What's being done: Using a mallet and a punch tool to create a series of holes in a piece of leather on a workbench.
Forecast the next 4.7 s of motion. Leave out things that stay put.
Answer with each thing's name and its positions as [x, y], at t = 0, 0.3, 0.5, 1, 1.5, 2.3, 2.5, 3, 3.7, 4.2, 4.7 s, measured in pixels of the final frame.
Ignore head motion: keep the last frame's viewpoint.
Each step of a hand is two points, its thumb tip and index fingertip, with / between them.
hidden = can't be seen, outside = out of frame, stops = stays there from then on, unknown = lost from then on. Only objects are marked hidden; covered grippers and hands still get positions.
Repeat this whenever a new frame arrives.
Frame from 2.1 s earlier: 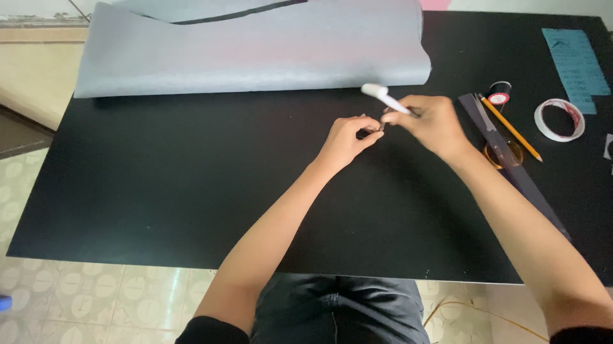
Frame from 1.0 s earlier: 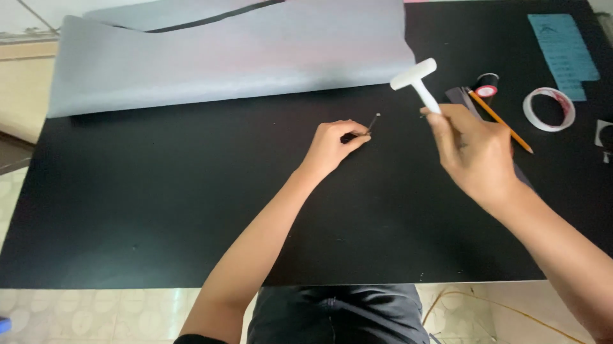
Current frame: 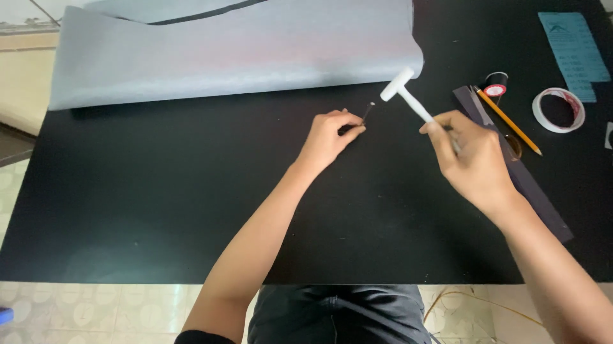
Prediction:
white mallet: [410, 100] [388, 57] [387, 63] [372, 86] [418, 77] [377, 95] [429, 76] [362, 117] [378, 100] [447, 76] [441, 88]
thin metal punch tool: [367, 114] [351, 102] [351, 101] [346, 98] [348, 101] stops
left hand: [364, 130]/[367, 124] [350, 122]/[351, 115] [349, 121]/[350, 115] [345, 114]/[346, 108] stops
right hand: [430, 130]/[425, 130] [404, 100]/[399, 98] [408, 103]/[404, 91] [394, 118]/[394, 115] [421, 120]/[407, 112] [395, 135]/[386, 148] [424, 123]/[403, 133] [380, 145]/[380, 164] [389, 136]/[390, 154] [426, 123]/[408, 128] [416, 129]/[397, 131]

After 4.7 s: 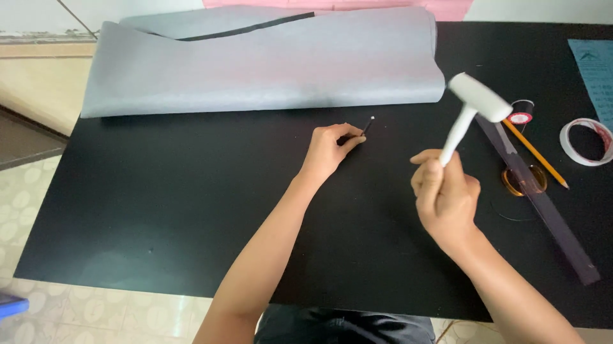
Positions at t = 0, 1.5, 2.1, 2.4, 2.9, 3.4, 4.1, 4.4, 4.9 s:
white mallet: [463, 122] [363, 130] [409, 118] [385, 141] [357, 133] [363, 126] [377, 123] [439, 94] [418, 103]
thin metal punch tool: [368, 126] hidden [378, 137] [374, 134] [367, 128] [370, 128] [374, 118] stops
right hand: [434, 162]/[414, 162] [367, 126]/[365, 136] [389, 126]/[388, 132] [374, 140]/[374, 138] [370, 136]/[370, 136] [366, 125]/[373, 138] [369, 135]/[373, 125] [438, 115]/[424, 111] [432, 113]/[430, 115]

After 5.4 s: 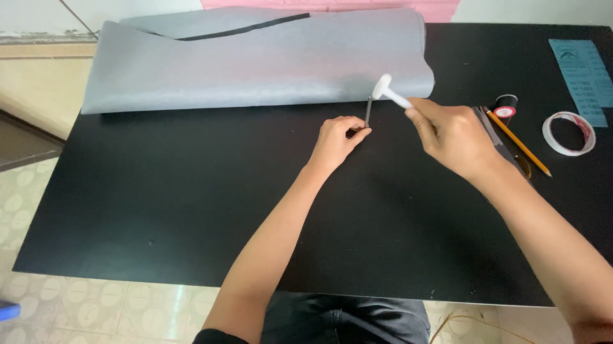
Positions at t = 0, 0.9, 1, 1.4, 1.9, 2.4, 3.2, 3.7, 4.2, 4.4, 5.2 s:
white mallet: [397, 98] [418, 79] [393, 105] [411, 89] [391, 112] [418, 85] [461, 85] [378, 114] [371, 102] [363, 112] [404, 99]
thin metal punch tool: [368, 112] [371, 117] [371, 118] [372, 117] [370, 119] [372, 117] [373, 119] [368, 120] [363, 121] [366, 122] [377, 124]
left hand: [370, 130]/[367, 129] [369, 133]/[369, 130] [369, 132]/[367, 129] [370, 132]/[369, 130] [370, 131]/[369, 129] [370, 132]/[368, 129] [371, 132]/[368, 129] [371, 131]/[369, 128] [350, 116]/[359, 106] [343, 111]/[353, 102] [360, 132]/[367, 126]
right hand: [409, 111]/[406, 106] [431, 101]/[425, 82] [406, 121]/[403, 123] [425, 112]/[419, 106] [404, 130]/[401, 127] [424, 111]/[420, 127] [435, 108]/[429, 119] [372, 120]/[374, 109] [370, 110]/[368, 117] [368, 114]/[365, 120] [392, 106]/[390, 115]

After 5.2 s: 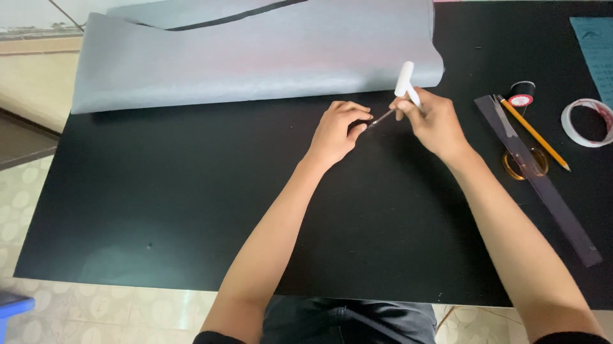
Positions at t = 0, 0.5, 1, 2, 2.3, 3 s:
white mallet: [411, 91] [374, 127] [358, 115] [365, 106] [375, 106] [436, 73]
thin metal punch tool: [381, 118] [374, 120] [367, 122] [370, 119] [371, 115] [374, 106]
left hand: [364, 126]/[370, 119] [366, 126]/[373, 121] [359, 125]/[364, 117] [363, 126]/[368, 119] [368, 122]/[370, 109] [376, 122]/[377, 115]
right hand: [398, 98]/[395, 109] [374, 123]/[371, 122] [371, 112]/[372, 115] [373, 107]/[378, 110] [373, 109]/[378, 110] [438, 97]/[430, 89]

